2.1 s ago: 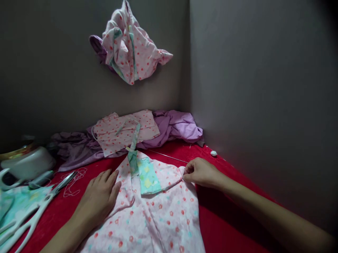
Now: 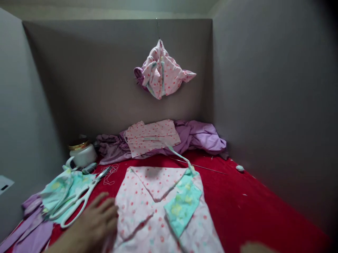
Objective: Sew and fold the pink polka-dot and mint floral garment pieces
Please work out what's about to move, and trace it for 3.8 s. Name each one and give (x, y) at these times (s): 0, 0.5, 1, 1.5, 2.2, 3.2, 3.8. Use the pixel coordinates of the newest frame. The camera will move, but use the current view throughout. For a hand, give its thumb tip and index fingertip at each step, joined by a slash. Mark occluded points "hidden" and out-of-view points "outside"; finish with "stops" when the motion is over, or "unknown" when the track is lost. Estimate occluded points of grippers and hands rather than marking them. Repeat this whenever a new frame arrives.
pink polka-dot garment with mint patch: (161, 209) (161, 209) (161, 209) (161, 209) (161, 209) (152, 219) (150, 216)
left hand: (111, 219)/(119, 224) (134, 195)/(131, 177) (146, 202)/(142, 184) (133, 192)/(131, 181) (132, 190)/(131, 183) (122, 165)/(119, 170) (116, 170)/(116, 165)
right hand: (226, 236)/outside (175, 186)/(170, 171) unknown

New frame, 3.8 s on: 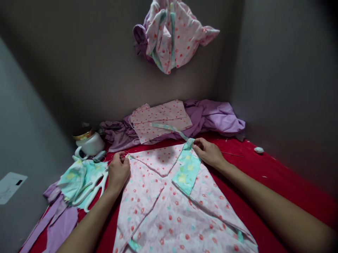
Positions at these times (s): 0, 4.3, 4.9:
pink polka-dot garment with mint patch: (166, 198) (171, 167) (171, 167)
left hand: (126, 158)/(125, 153) (155, 174)/(156, 164) (147, 168)/(145, 159)
right hand: (194, 146)/(193, 143) (195, 181)/(183, 172) (173, 174)/(169, 158)

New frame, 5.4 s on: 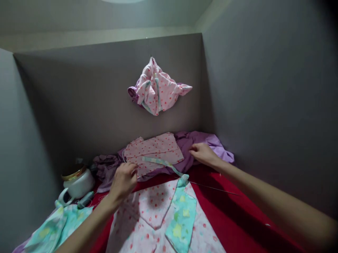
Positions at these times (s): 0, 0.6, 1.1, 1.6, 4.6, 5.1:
mint fabric strap: (166, 164) (172, 161) (180, 159) (208, 173) hidden (203, 170)
long thin metal needle: (212, 188) (204, 185) (206, 180) (228, 177) hidden (235, 188)
mint floral fabric with pink lace trim: hidden hidden hidden hidden (157, 211) (154, 235)
left hand: (135, 174)/(140, 170) (161, 159)/(159, 163) (171, 162)/(172, 161) (199, 182)/(210, 178) outside/(32, 198) (114, 218)/(110, 208)
right hand: (191, 153)/(187, 154) (194, 174)/(187, 172) (218, 187)/(213, 187) (235, 181)/(232, 180) unknown

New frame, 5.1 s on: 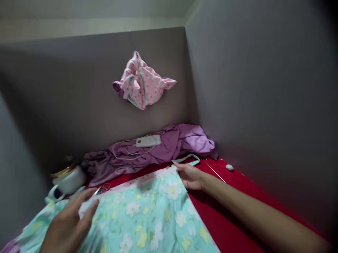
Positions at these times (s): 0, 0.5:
mint floral fabric with pink lace trim: (143, 214) (139, 222)
right hand: (173, 163)/(173, 173) (180, 163)/(173, 170)

